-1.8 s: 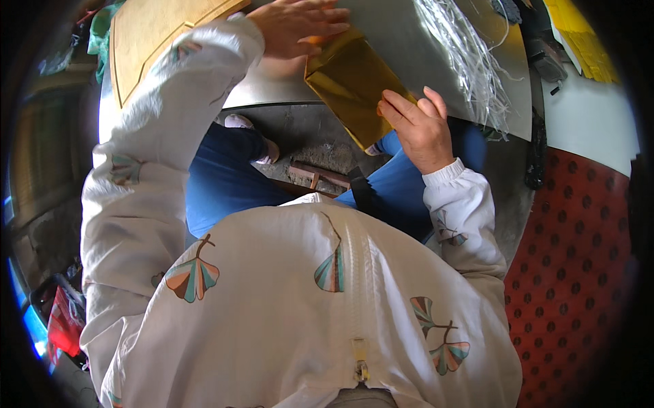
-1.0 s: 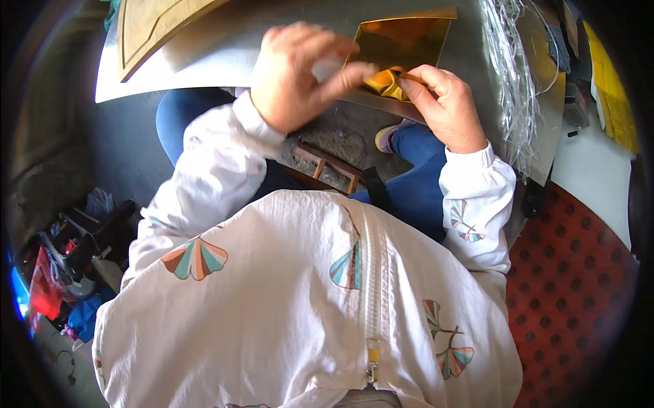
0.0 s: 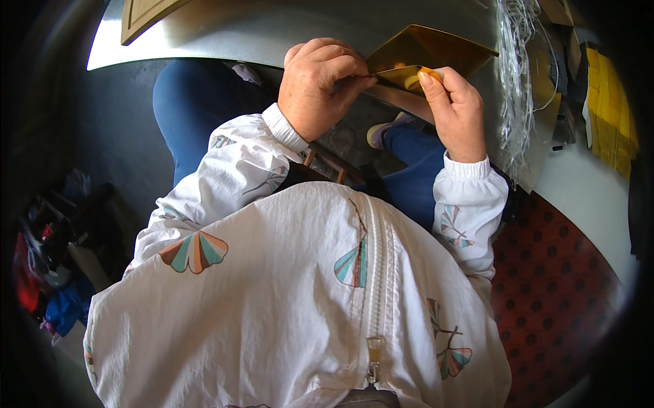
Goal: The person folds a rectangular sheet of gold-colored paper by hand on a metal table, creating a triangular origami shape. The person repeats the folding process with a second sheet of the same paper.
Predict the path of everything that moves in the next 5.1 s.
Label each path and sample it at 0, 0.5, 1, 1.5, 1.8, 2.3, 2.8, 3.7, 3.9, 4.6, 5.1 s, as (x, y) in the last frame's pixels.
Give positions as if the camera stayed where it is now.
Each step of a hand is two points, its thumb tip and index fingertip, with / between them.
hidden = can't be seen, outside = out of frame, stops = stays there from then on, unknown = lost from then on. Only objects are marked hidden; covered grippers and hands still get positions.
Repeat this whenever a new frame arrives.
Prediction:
gold foil paper sheet: (421, 57) (411, 55) (402, 46) (388, 46) (388, 49) (390, 51) (392, 50) (390, 52) (391, 52) (393, 52) (389, 44)
left hand: (365, 80)/(363, 72) (356, 80)/(353, 74) (343, 69)/(340, 64) (334, 87)/(348, 59) (360, 124)/(383, 89) (361, 118)/(380, 88) (359, 110)/(379, 80) (357, 107)/(377, 83) (356, 106)/(377, 84) (356, 107)/(376, 86) (370, 102)/(390, 74)
right hand: (420, 73)/(428, 83) (408, 55)/(420, 70) (400, 40)/(414, 59) (385, 32)/(403, 43) (392, 32)/(406, 43) (395, 35)/(405, 41) (393, 36)/(408, 46) (392, 36)/(407, 48) (391, 36)/(406, 49) (395, 35)/(408, 44) (391, 34)/(405, 42)

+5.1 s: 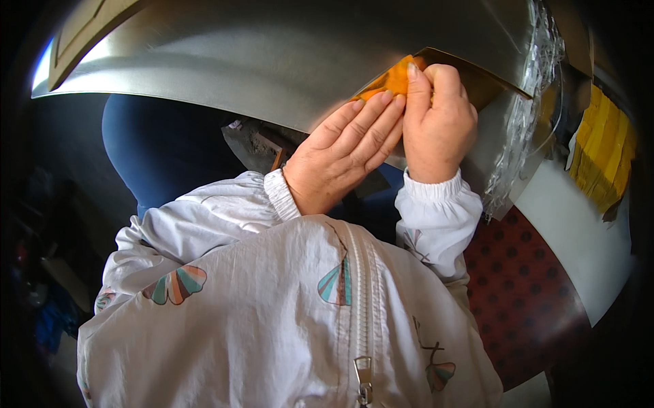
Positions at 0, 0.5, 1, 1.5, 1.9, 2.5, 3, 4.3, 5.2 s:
gold foil paper sheet: (403, 80) (435, 83) (424, 113) (405, 139) (396, 111) (395, 113) (390, 108) (393, 112) (396, 111)
left hand: (366, 145)/(395, 118) (360, 158)/(405, 111) (328, 122)/(357, 110) (358, 92)/(360, 78) (359, 104)/(383, 97) (349, 125)/(353, 118) (346, 124)/(372, 99) (379, 182)/(382, 105) (330, 181)/(381, 107)
right hand: (409, 68)/(422, 79) (468, 90)/(485, 92) (468, 131)/(509, 106) (449, 156)/(454, 158) (425, 120)/(442, 104) (423, 149)/(431, 129) (441, 112)/(441, 114) (439, 103)/(452, 120) (449, 103)/(447, 114)

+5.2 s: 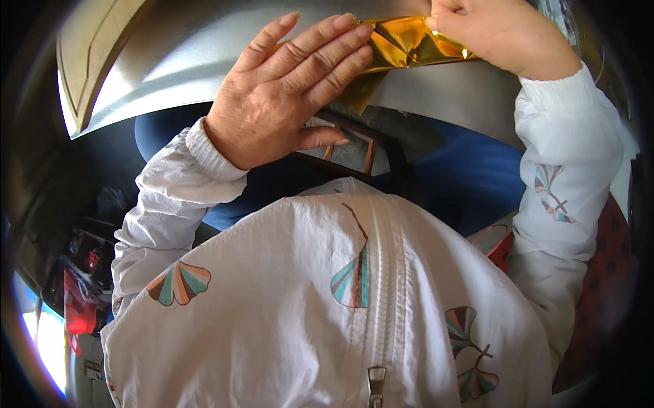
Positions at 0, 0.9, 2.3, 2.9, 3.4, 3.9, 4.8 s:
gold foil paper sheet: (384, 46) (406, 40) (398, 38) (401, 40) (398, 43) (394, 38) (375, 36)
left hand: (341, 143)/(365, 46) (355, 132)/(389, 46) (356, 127)/(386, 46) (352, 128)/(390, 50) (359, 117)/(385, 50) (349, 117)/(384, 46) (328, 77)/(356, 40)
right hand: (445, 16)/(454, 33) (520, 36)/(532, 24) (456, 15)/(465, 9) (446, 5)/(468, 14) (420, 18)/outside (498, 8)/(551, 10) (358, 95)/(380, 25)

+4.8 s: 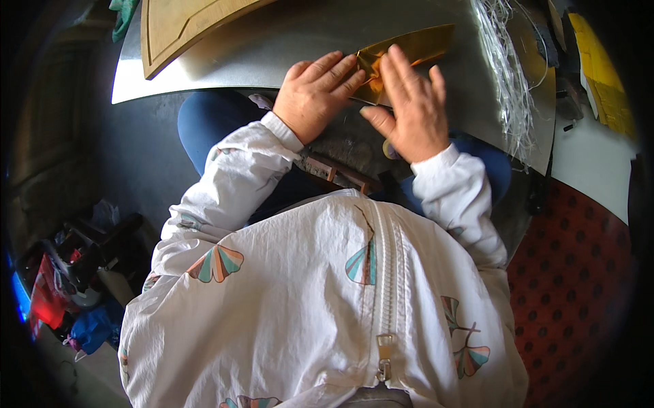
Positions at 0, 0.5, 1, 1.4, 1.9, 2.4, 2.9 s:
gold foil paper sheet: (376, 69) (380, 63) (408, 44) (381, 67) (390, 65) (395, 57) (396, 55)
left hand: (343, 99)/(364, 71) (353, 106)/(373, 83) (372, 80)/(398, 53) (359, 111)/(381, 92) (361, 99)/(373, 86) (372, 84)/(371, 73) (370, 80)/(376, 64)
right hand: (364, 109)/(380, 60) (386, 98)/(375, 82) (414, 78)/(401, 59) (389, 106)/(380, 88) (386, 107)/(389, 93) (395, 95)/(397, 102) (402, 85)/(403, 96)

